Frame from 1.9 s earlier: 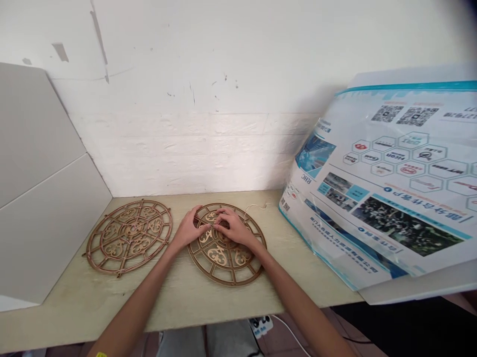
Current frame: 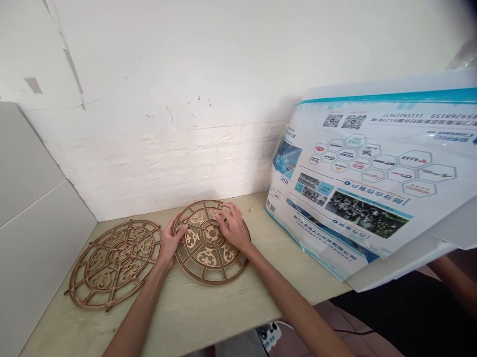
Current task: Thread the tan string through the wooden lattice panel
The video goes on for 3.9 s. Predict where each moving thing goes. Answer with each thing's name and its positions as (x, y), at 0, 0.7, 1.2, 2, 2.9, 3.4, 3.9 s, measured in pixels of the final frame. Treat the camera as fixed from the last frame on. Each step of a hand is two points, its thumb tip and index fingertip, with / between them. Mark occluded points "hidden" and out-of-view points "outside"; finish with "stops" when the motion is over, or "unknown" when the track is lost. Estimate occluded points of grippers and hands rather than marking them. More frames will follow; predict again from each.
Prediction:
round wooden lattice panel: (212, 235) (215, 235) (217, 237) (217, 236) (218, 236) (203, 222) (209, 231)
left hand: (188, 224)/(181, 213) (191, 225)/(184, 213) (192, 227)/(186, 212) (192, 227)/(186, 212) (193, 227)/(184, 209) (179, 220)/(169, 210) (182, 222)/(179, 216)
right hand: (218, 217)/(217, 216) (215, 220)/(217, 223) (216, 219)/(220, 222) (216, 220)/(219, 222) (216, 219)/(219, 218) (233, 208)/(237, 203) (229, 209)/(229, 205)

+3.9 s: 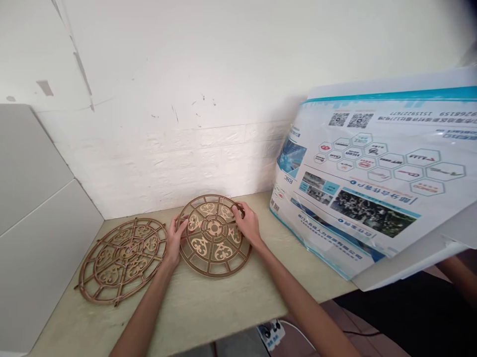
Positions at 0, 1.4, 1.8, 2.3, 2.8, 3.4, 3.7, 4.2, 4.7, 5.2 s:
round wooden lattice panel: (214, 230) (216, 245) (215, 240) (215, 236) (216, 235) (220, 235) stops
left hand: (187, 221)/(184, 215) (195, 228)/(197, 221) (194, 226)/(194, 218) (193, 225)/(193, 217) (195, 225)/(193, 216) (200, 233)/(198, 216) stops
right hand: (234, 208)/(234, 205) (215, 226)/(213, 226) (216, 223)/(215, 223) (219, 220)/(218, 219) (218, 221)/(220, 224) (221, 220)/(224, 225) (220, 221)/(224, 225) (220, 219)/(222, 223) stops

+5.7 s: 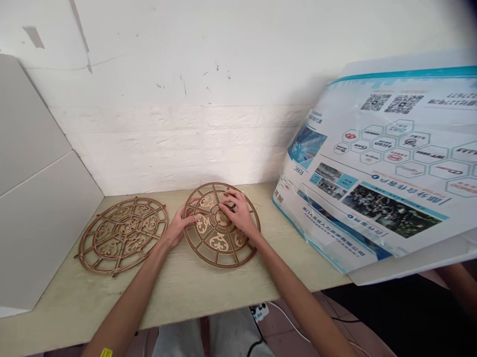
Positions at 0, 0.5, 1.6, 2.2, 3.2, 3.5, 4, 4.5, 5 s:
round wooden lattice panel: (221, 218) (221, 218) (219, 218) (220, 219) (222, 219) (222, 219) (216, 208) (216, 209) (216, 231)
left hand: (201, 216)/(200, 198) (201, 217)/(200, 199) (200, 215)/(198, 198) (201, 215)/(199, 198) (202, 217)/(200, 198) (203, 218)/(201, 198) (198, 211)/(191, 193) (191, 204)/(188, 194) (195, 210)/(195, 203)
right hand: (221, 204)/(221, 205) (221, 203)/(221, 205) (220, 206)/(220, 208) (221, 203)/(222, 207) (222, 204)/(222, 202) (222, 204)/(223, 197) (232, 195)/(235, 188) (240, 197)/(244, 189) (230, 198)/(229, 195)

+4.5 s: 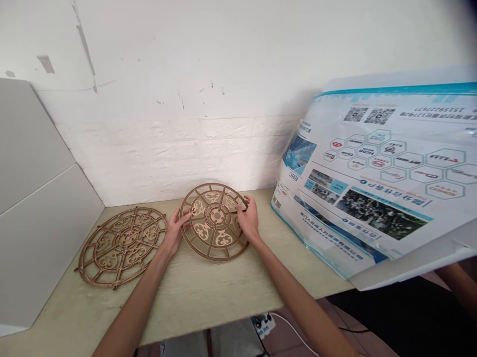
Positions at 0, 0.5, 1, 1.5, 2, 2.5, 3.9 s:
round wooden lattice panel: (216, 217) (217, 239) stops
left hand: (192, 213)/(188, 203) (196, 218)/(195, 211) (198, 220)/(197, 212) stops
right hand: (239, 204)/(243, 196) (229, 206)/(228, 203) (221, 221)/(208, 217) (217, 222)/(215, 222) (214, 223)/(214, 221) (217, 224)/(218, 228) (215, 222)/(219, 225)

